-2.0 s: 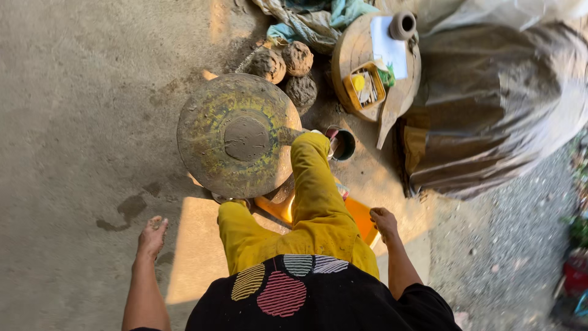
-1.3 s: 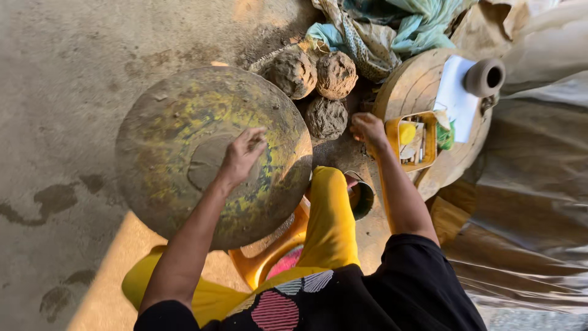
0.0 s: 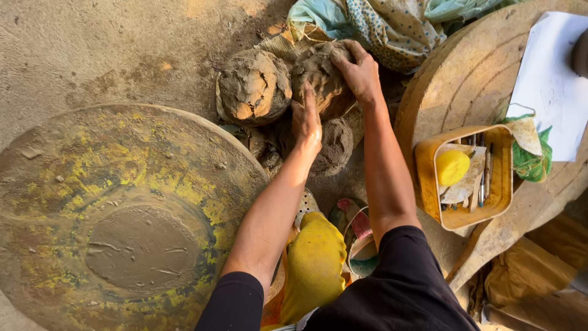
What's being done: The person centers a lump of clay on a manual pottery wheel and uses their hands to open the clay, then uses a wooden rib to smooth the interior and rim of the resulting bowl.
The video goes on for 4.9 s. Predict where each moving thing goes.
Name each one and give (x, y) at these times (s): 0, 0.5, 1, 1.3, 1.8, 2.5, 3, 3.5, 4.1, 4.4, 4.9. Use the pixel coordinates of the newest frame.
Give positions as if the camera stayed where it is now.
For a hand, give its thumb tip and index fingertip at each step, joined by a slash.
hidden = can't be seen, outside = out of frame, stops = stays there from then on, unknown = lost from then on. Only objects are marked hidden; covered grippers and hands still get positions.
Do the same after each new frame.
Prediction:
lump of clay: (323, 78) (378, 155) (133, 288) (143, 257) (161, 242) (170, 230) (163, 228) (164, 222) (151, 236) (128, 238) (132, 246)
round pottery wheel: (138, 234) (138, 234) (138, 234) (138, 234) (138, 234) (191, 210) (130, 278) (130, 278) (167, 216) (173, 203) (163, 224)
left hand: (308, 90)/(289, 102) (319, 161)/(314, 117) (132, 309)/(94, 289) (132, 279)/(107, 262) (157, 226)/(143, 211) (101, 258)/(94, 249) (131, 237)/(105, 222) (150, 217)/(128, 195) (85, 264)/(48, 279) (106, 265)/(88, 280) (92, 280)/(65, 285)
right hand: (332, 54)/(334, 44) (390, 164)/(440, 134) (194, 238)/(199, 199) (175, 219)/(189, 179) (187, 229)/(192, 190) (243, 209)/(239, 192) (173, 205)/(162, 179) (178, 202)/(164, 180) (190, 218)/(181, 183) (154, 229)/(146, 186) (142, 213)/(139, 166)

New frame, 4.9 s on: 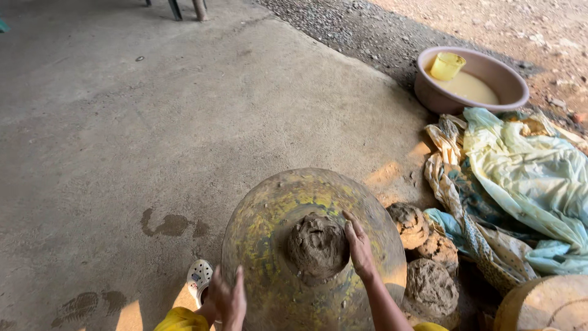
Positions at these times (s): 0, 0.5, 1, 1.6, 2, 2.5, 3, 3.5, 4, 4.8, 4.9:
lump of clay: (318, 246) (321, 237) (319, 241) (308, 233) (309, 235) (307, 245) (312, 243) stops
round pottery wheel: (313, 257) (313, 248) stops
left hand: (239, 270)/(219, 264) (314, 231)/(310, 213) (282, 236)/(256, 212) (241, 293)/(210, 295) outside outside outside outside outside stops
right hand: (348, 226)/(349, 210) (339, 227)/(337, 214) (338, 216)/(341, 200) (320, 190)/(322, 171) (315, 193)/(318, 173) (308, 209)/(311, 189) (309, 210)/(311, 189) (306, 205)/(303, 178) (317, 185)/(310, 164) (310, 201)/(311, 176) (306, 207)/(318, 185)

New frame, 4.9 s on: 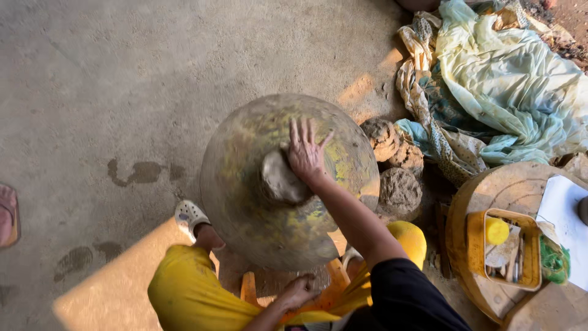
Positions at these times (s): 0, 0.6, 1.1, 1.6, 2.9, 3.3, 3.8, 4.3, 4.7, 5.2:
left hand: (321, 298)/(315, 282) (322, 300)/(315, 283) (281, 253)/(281, 248) (219, 214)/(196, 213) (234, 236)/(224, 241) (222, 215)/(231, 228) (232, 230)/(226, 231) (231, 236)/(226, 237) (217, 221)/(221, 220) (230, 235)/(223, 241)
right hand: (282, 142)/(292, 117) (281, 137)/(282, 111) (281, 143)/(291, 117) (303, 140)/(331, 119) (293, 156)/(284, 133) (298, 173)/(306, 145) (301, 167)/(296, 132) (298, 157)/(298, 144) (284, 175)/(308, 136) (299, 177)/(293, 132)

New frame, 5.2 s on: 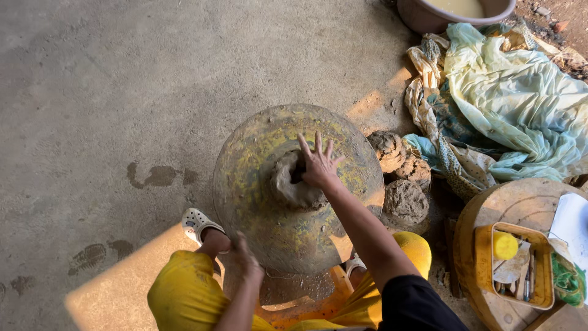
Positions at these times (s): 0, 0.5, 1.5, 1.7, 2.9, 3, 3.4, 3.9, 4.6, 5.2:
left hand: (236, 233)/(229, 239) (243, 240)/(236, 248) (232, 231)/(225, 238) (235, 232)/(229, 239) (238, 240)/(230, 245) (246, 240)/(238, 245) (270, 253)/(262, 257) (282, 256)/(274, 257) (331, 284)/(330, 280) (289, 251)/(291, 243)
right hand: (305, 177)/(299, 132) (308, 164)/(308, 144) (309, 173)/(311, 126) (307, 167)/(309, 132) (293, 174)/(311, 131) (294, 173)/(310, 134) (300, 154)/(291, 136) (303, 155)/(290, 131) (306, 175)/(294, 139) (319, 167)/(298, 137)

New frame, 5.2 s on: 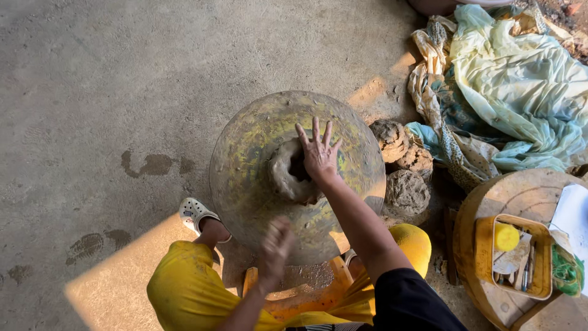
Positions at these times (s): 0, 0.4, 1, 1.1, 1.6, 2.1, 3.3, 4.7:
lump of clay: (297, 170) (295, 169) (296, 165) (294, 165) (294, 163) (293, 160) (297, 158) (314, 160)
round pottery wheel: (297, 178) (296, 179) (298, 177) (295, 177) (295, 177) (290, 172) (295, 163) (295, 163)
left hand: (289, 237)/(290, 229) (229, 203)/(216, 209) (306, 257)/(304, 257) (311, 260)/(308, 258) (321, 278)/(321, 271) (220, 190)/(214, 197) (326, 270)/(321, 264) (307, 266)/(304, 261)
right hand: (318, 153)/(297, 123) (310, 160)/(290, 127) (313, 148)/(296, 115) (310, 160)/(292, 127) (310, 152)/(291, 119) (328, 169)/(323, 160) (326, 177)/(326, 165) (490, 179)/(471, 170)

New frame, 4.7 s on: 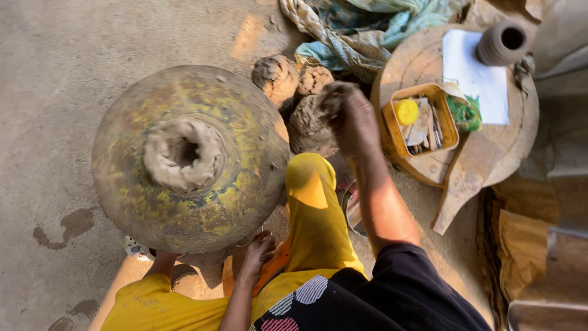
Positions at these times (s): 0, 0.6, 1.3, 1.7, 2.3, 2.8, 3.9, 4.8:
round pottery wheel: (190, 159) (190, 159) (190, 159) (190, 159) (190, 159) (190, 159) (190, 159) (203, 162)
small scrap of clay: (332, 99) (318, 119) hidden hidden hidden hidden hidden hidden
left hand: (270, 237)/(269, 232) (269, 239)/(268, 236) (275, 245)/(273, 242) (271, 249)/(267, 244) (272, 244)/(268, 237) (126, 224)/(105, 226) (285, 234)/(288, 229) (117, 194)/(105, 201)
right hand: (349, 83)/(332, 82) (315, 123)/(316, 108) (313, 140)/(309, 122) (352, 222)/(351, 218) (348, 195)/(348, 195) (347, 162)/(336, 150) (200, 143)/(201, 124) (200, 142)/(201, 117)

